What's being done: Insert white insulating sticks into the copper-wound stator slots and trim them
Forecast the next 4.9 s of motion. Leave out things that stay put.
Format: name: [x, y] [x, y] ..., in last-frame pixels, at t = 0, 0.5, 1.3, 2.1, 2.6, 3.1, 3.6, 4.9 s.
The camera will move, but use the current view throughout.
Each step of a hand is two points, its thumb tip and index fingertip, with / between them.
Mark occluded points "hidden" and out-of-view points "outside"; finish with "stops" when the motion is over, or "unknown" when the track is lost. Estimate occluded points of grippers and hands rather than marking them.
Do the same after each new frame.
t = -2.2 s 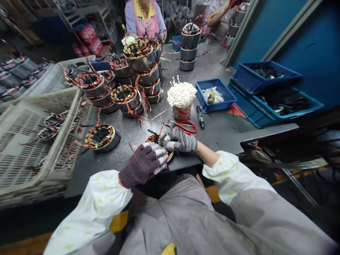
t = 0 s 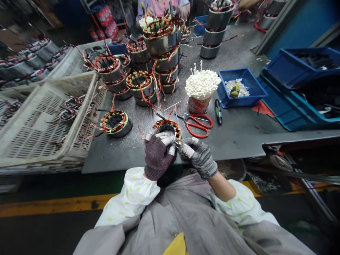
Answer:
white plastic stick: [177, 143] [178, 145] hidden [206, 148] [196, 123] [195, 124] [193, 121] [194, 113]
white plastic stick: hidden hidden hidden hidden hidden hidden [235, 54] [181, 152]
left hand: [172, 144]/[175, 140] [174, 148]/[177, 142] [170, 147]/[171, 142] [163, 151]/[170, 146] [168, 153]/[172, 148] [169, 155]/[175, 149] [172, 151]/[175, 145] [169, 144]/[172, 138]
right hand: [179, 146]/[181, 146] [179, 145]/[176, 144] [183, 141]/[178, 146] [179, 145]/[176, 147] [198, 120]/[193, 117] [205, 54]/[204, 56] [267, 39]/[254, 47] [196, 173]/[189, 174]

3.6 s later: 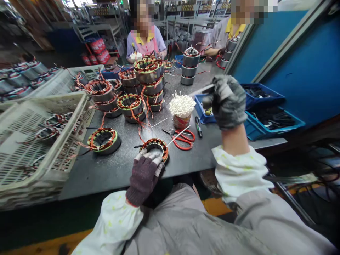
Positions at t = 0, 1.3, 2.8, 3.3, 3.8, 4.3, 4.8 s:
copper-wound stator: [154, 153] [156, 147] [153, 148] [154, 149] [154, 149] [154, 149] [166, 156]
white plastic stick: [178, 136] [179, 129] [177, 130] [178, 131] [178, 131] [178, 131] [172, 144]
white plastic stick: [201, 90] [169, 165] [165, 157] [165, 161] [172, 154] [162, 158] [190, 150]
left hand: [161, 164]/[163, 159] [158, 158]/[161, 153] [161, 159]/[164, 151] [162, 158]/[163, 152] [162, 156]/[161, 153] [158, 160]/[160, 156] [169, 167]/[169, 164]
right hand: [216, 84]/[211, 87] [184, 184]/[178, 186] [165, 157]/[164, 158] [175, 154]/[174, 159] [185, 144]/[180, 147] [169, 157]/[167, 164] [196, 128]/[190, 132]

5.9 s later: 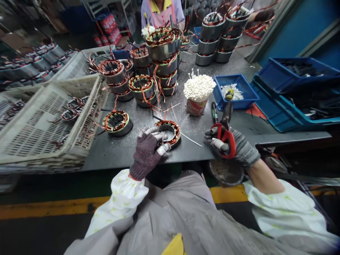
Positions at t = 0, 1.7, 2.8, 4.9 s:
copper-wound stator: [167, 135] [163, 133] [108, 117] hidden
red-handled scissors: [224, 132] [204, 136] [202, 125] [202, 125]
left hand: [167, 145]/[166, 139] [167, 148]/[172, 136] [125, 129]/[118, 129] unknown
right hand: [211, 140]/[210, 135] [199, 136]/[207, 135] [185, 140]/[184, 132] unknown

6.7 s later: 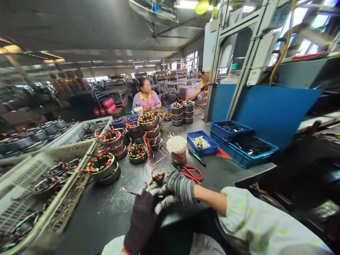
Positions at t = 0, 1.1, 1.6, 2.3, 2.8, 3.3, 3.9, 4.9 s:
white plastic stick: hidden hidden hidden hidden [176, 181] [177, 205] [177, 204] [173, 193]
left hand: [165, 201]/[162, 192] [161, 199]/[166, 191] [162, 198]/[166, 191] [163, 198]/[166, 189] [166, 198]/[168, 189] [168, 198]/[169, 190] [166, 191]/[167, 186] [166, 189]/[165, 182]
right hand: [159, 207]/[158, 198] [188, 148]/[186, 147] [190, 147]/[189, 146] [184, 194]/[180, 189] [191, 198]/[187, 197] [196, 225]/[189, 227] [195, 222]/[187, 221] [176, 194]/[174, 195]

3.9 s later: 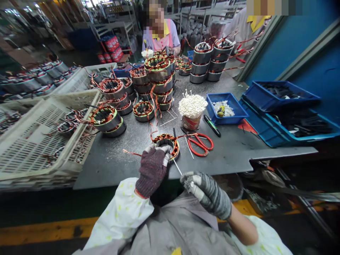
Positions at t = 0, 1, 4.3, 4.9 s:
white plastic stick: [177, 167] [175, 158] [184, 129] [187, 132]
left hand: [167, 154]/[170, 149] [168, 152]/[168, 145] [170, 167]/[175, 161] [169, 164]/[173, 155]
right hand: [193, 186]/[184, 184] [178, 159]/[176, 159] unknown

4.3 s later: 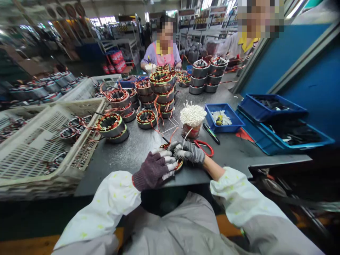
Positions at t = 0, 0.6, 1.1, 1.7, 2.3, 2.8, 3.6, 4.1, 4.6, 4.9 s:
white plastic stick: hidden hidden hidden [189, 152] [179, 166] [178, 164] [179, 160] [180, 166] [190, 161] [189, 155]
left hand: [173, 174]/[179, 168] [172, 171]/[176, 162] [171, 167]/[174, 161] [170, 168]/[175, 160] [173, 165]/[173, 162] [174, 164]/[177, 160] [176, 165]/[177, 160] [177, 165]/[178, 161] [159, 169]/[165, 161] [160, 167]/[166, 164]

